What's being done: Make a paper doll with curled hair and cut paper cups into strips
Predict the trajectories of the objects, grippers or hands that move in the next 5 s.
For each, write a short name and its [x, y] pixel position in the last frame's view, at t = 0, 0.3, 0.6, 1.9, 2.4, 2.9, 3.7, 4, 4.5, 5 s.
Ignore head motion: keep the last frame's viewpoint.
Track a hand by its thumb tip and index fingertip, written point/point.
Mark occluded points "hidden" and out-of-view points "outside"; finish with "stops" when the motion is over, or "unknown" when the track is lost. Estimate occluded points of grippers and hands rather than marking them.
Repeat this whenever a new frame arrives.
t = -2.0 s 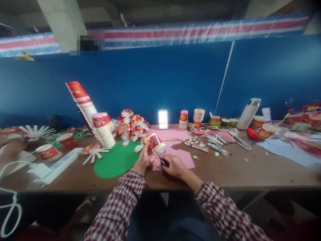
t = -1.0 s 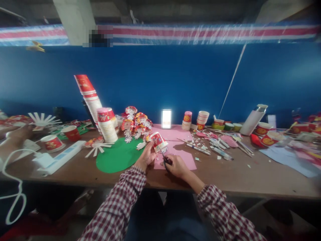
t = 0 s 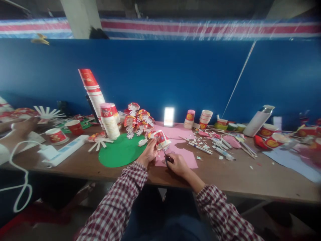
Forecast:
right hand: [163, 160]/[165, 161] [163, 160]/[165, 160] [164, 160]/[166, 161] [165, 157]/[166, 159] [165, 156]/[165, 158] [167, 154]/[166, 157] [165, 154]/[164, 156] [165, 153]/[166, 157] stops

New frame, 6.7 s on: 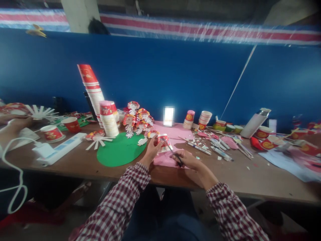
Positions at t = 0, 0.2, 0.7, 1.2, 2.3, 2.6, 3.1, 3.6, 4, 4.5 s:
red and white paper cup: hidden [161, 141] [161, 141] [162, 142] [156, 138] [156, 139] [155, 137] [153, 136] [155, 138] [158, 139]
black-handled scissors: [175, 155] [178, 153] [172, 146] [171, 147] [173, 146] [172, 147] [169, 147] [168, 153] stops
right hand: [172, 158]/[172, 161] [177, 156]/[175, 157] [167, 149]/[170, 140] [165, 150]/[168, 143] [167, 147]/[169, 143] [167, 148]/[168, 144] [166, 151]/[168, 147] [167, 158]/[164, 155] [162, 158]/[162, 156] [163, 156]/[161, 155]

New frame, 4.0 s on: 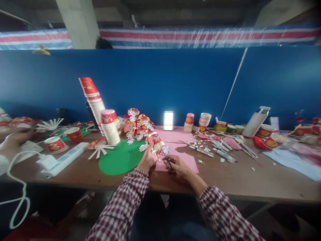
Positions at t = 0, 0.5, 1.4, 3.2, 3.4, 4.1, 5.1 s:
red and white paper cup: [156, 143] [159, 143] [159, 143] [162, 144] [162, 145] [163, 146] [164, 147]
left hand: [153, 141]/[156, 139] [158, 143]/[160, 140] [158, 143]/[161, 142] [161, 144]/[157, 138] [161, 144]/[157, 138] [162, 145]/[158, 139] [165, 147]/[159, 139]
right hand: [164, 163]/[163, 161] [164, 161]/[163, 160] [165, 160]/[163, 160] [165, 159]/[164, 159] [165, 159]/[164, 159] [166, 158]/[163, 156] [167, 155]/[168, 160]

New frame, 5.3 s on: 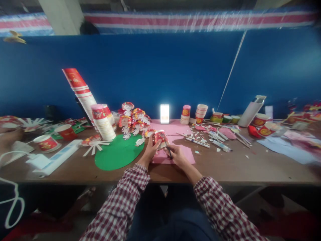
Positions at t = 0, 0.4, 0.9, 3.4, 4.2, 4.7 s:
left hand: [161, 140]/[156, 133] [161, 140]/[156, 132] [157, 138]/[154, 133] [153, 136]/[155, 136] unknown
right hand: [164, 148]/[165, 153] [164, 148]/[166, 153] [163, 152]/[162, 152] [160, 156]/[160, 156] stops

